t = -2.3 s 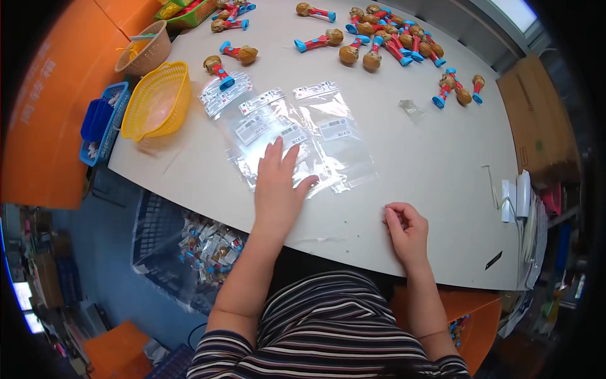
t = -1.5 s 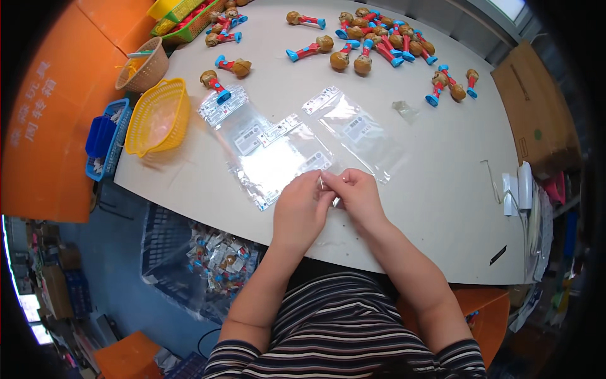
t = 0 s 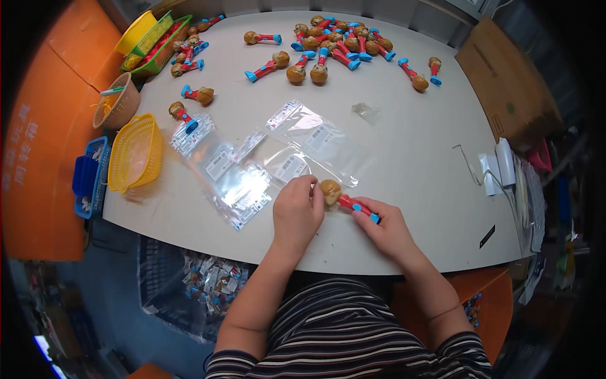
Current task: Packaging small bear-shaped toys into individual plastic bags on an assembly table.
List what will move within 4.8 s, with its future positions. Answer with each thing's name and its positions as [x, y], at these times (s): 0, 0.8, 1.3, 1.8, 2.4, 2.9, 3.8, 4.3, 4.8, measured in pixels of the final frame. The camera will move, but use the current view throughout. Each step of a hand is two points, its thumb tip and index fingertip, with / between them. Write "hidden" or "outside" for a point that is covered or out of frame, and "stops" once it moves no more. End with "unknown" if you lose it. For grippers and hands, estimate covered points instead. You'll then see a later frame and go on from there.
clear plastic bag with barcode label: [288, 169] [291, 176] [304, 182] [304, 187] [297, 190] [299, 191] [309, 184] [304, 186] [311, 181]
red and blue toy with brown head: [347, 201] [334, 208] [329, 207] [307, 196] [291, 197] [294, 197] [301, 186] [295, 190] [301, 191]
left hand: [317, 185]/[313, 181] [321, 205]/[319, 199] [335, 224]/[333, 218] [344, 232]/[343, 226] [336, 241]/[335, 230] [336, 243]/[335, 239] [156, 162]/[149, 157] [294, 249]/[298, 228] [318, 239]/[317, 223]
right hand: [357, 212]/[353, 200] [353, 219]/[353, 199] [349, 233]/[355, 216] [345, 215]/[347, 198] [341, 224]/[329, 232] [342, 224]/[327, 232] [352, 228]/[345, 230] [335, 231]/[321, 226] [343, 221]/[339, 215]

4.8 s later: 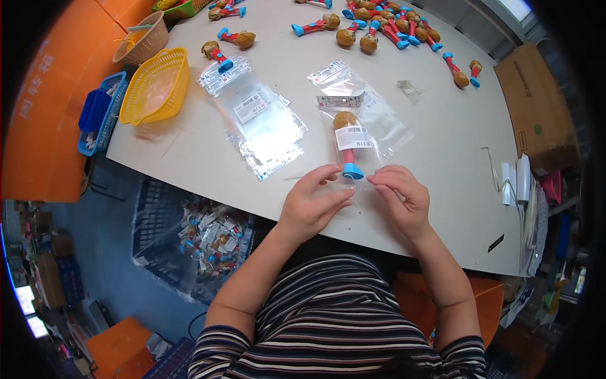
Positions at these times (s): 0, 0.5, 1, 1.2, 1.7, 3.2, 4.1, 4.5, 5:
clear plastic bag with barcode label: [351, 140] [362, 153] [378, 153] [370, 140] [359, 152] [321, 149] [193, 235] hidden hidden
red and blue toy with brown head: [348, 144] [357, 155] [375, 153] [369, 142] [362, 160] [322, 155] [195, 236] hidden hidden
clear plastic bag with barcode label: hidden hidden hidden hidden hidden hidden hidden [258, 118] [307, 135]
left hand: [346, 203]/[350, 185] [335, 191]/[331, 195] [366, 159]/[340, 129] [379, 153]/[354, 126] [349, 122]/[340, 109] [251, 132]/[303, 114] [175, 239]/[182, 228] [275, 147]/[265, 142] [314, 161]/[308, 159]
right hand: [377, 188]/[374, 181] [373, 186]/[370, 189] [382, 191]/[387, 182] [383, 189]/[398, 170] [381, 185]/[374, 174] [348, 198]/[360, 174] [344, 201]/[347, 185] [341, 200]/[342, 192] [329, 156]/[320, 159]

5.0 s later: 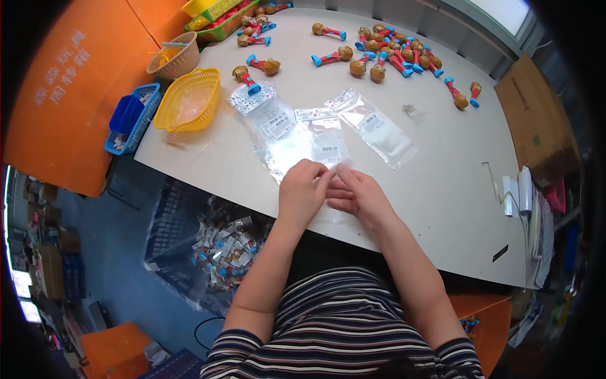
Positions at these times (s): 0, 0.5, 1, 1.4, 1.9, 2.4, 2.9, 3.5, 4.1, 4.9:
clear plastic bag with barcode label: [325, 152] [310, 152] [323, 152] [328, 145] [327, 147] [329, 148] [317, 153] [317, 159] [325, 153] [323, 149]
red and blue toy with brown head: [379, 68] [379, 68] [379, 68] [379, 68] [379, 68] [379, 68] [379, 68] [403, 91] [391, 179] [412, 179]
clear plastic bag with barcode label: hidden [303, 124] [312, 120] [289, 106] stops
left hand: [330, 174]/[325, 172] [333, 179]/[327, 169] [334, 174]/[330, 169] [324, 171]/[321, 165] [320, 162]/[316, 153] [334, 170]/[335, 159] [342, 188]/[347, 180] [352, 180]/[353, 171] [365, 172]/[365, 169] [355, 171]/[356, 167]
right hand: [343, 170]/[335, 174] [337, 163]/[338, 174] [346, 160]/[354, 175] [349, 158]/[357, 171] [350, 164]/[359, 179] [352, 168]/[354, 175] [389, 91]/[390, 85] [405, 107]/[401, 106] [395, 195]/[397, 182] [423, 190]/[420, 185]

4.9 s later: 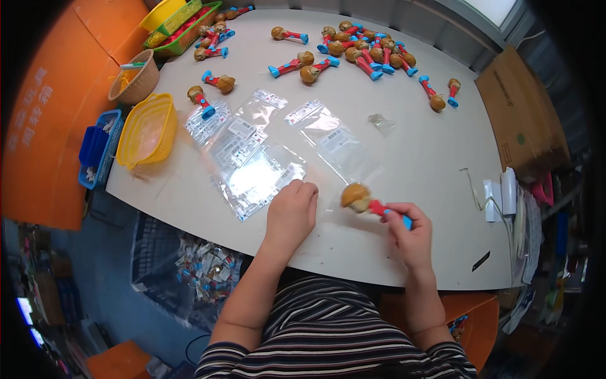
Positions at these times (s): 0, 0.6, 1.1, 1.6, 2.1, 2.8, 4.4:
clear plastic bag with barcode label: [279, 175] [286, 173] [279, 194] [279, 170] [279, 186] [291, 180] [318, 168]
red and blue toy with brown head: [375, 207] [346, 215] [351, 201] [352, 209] [356, 207] [357, 201] [336, 195]
left hand: [316, 195]/[316, 192] [322, 200]/[322, 195] [331, 202]/[331, 197] [308, 193]/[306, 190] [320, 193]/[320, 191] [336, 208]/[334, 202] [329, 211]/[328, 200]
right hand: [390, 213]/[388, 207] [356, 224]/[359, 214] [360, 209]/[362, 204] [363, 221]/[364, 216] [371, 216]/[377, 210] [372, 203]/[366, 215] [350, 224]/[359, 210]

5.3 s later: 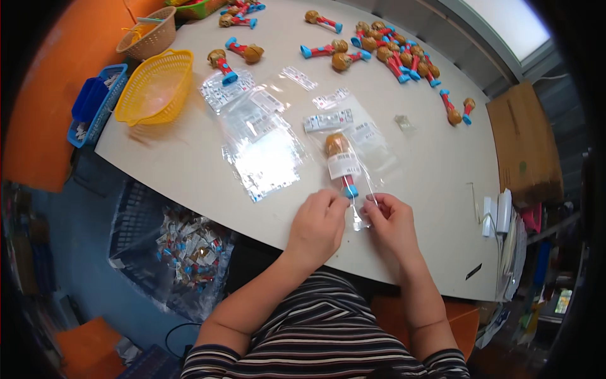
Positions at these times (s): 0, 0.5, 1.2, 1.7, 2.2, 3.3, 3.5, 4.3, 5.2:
clear plastic bag with barcode label: [342, 166] [337, 168] [343, 166] [345, 162] [350, 159] [347, 161] [347, 165] [351, 177] [351, 153]
red and blue toy with brown head: [343, 165] [337, 170] [343, 166] [342, 162] [346, 160] [346, 163] [347, 169] [347, 182] [349, 156]
left hand: [342, 215]/[346, 202] [362, 225]/[364, 217] [341, 232]/[341, 231] [312, 244]/[313, 234] [179, 90]/[178, 88] [337, 215]/[345, 208] [333, 220]/[330, 212] [328, 210]/[325, 215] [358, 181]/[330, 150]
right hand: [366, 205]/[367, 199] [369, 208]/[359, 213] [372, 199]/[360, 205] [370, 200]/[361, 208] [373, 199]/[365, 207] [370, 210]/[369, 203] [368, 214]/[369, 209] [364, 212]/[365, 215] [368, 205]/[369, 192]

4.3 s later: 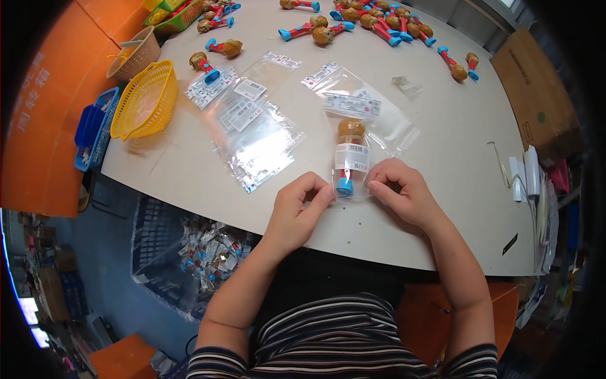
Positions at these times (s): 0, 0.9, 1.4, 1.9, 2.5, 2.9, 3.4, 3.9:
clear plastic bag with barcode label: [351, 150] [347, 124] [173, 220] hidden hidden hidden hidden hidden
red and blue toy with brown head: [348, 156] [346, 128] [174, 224] hidden hidden hidden hidden hidden
clear plastic bag with barcode label: hidden hidden hidden [252, 139] [263, 140] [256, 155] [246, 169] [209, 156]
left hand: [330, 191]/[329, 197] [362, 154]/[324, 124] [192, 242]/[169, 236] [245, 189]/[232, 174] [297, 168]/[293, 165] [311, 163]/[306, 152] [310, 190]/[293, 168] [235, 191]/[208, 168]
right hand: [374, 187]/[376, 191] [379, 180]/[378, 165] [398, 172]/[394, 168] [394, 170]/[391, 170] [326, 147]/[318, 158] [314, 143]/[316, 154] [298, 166]/[302, 171] [228, 187]/[223, 186]

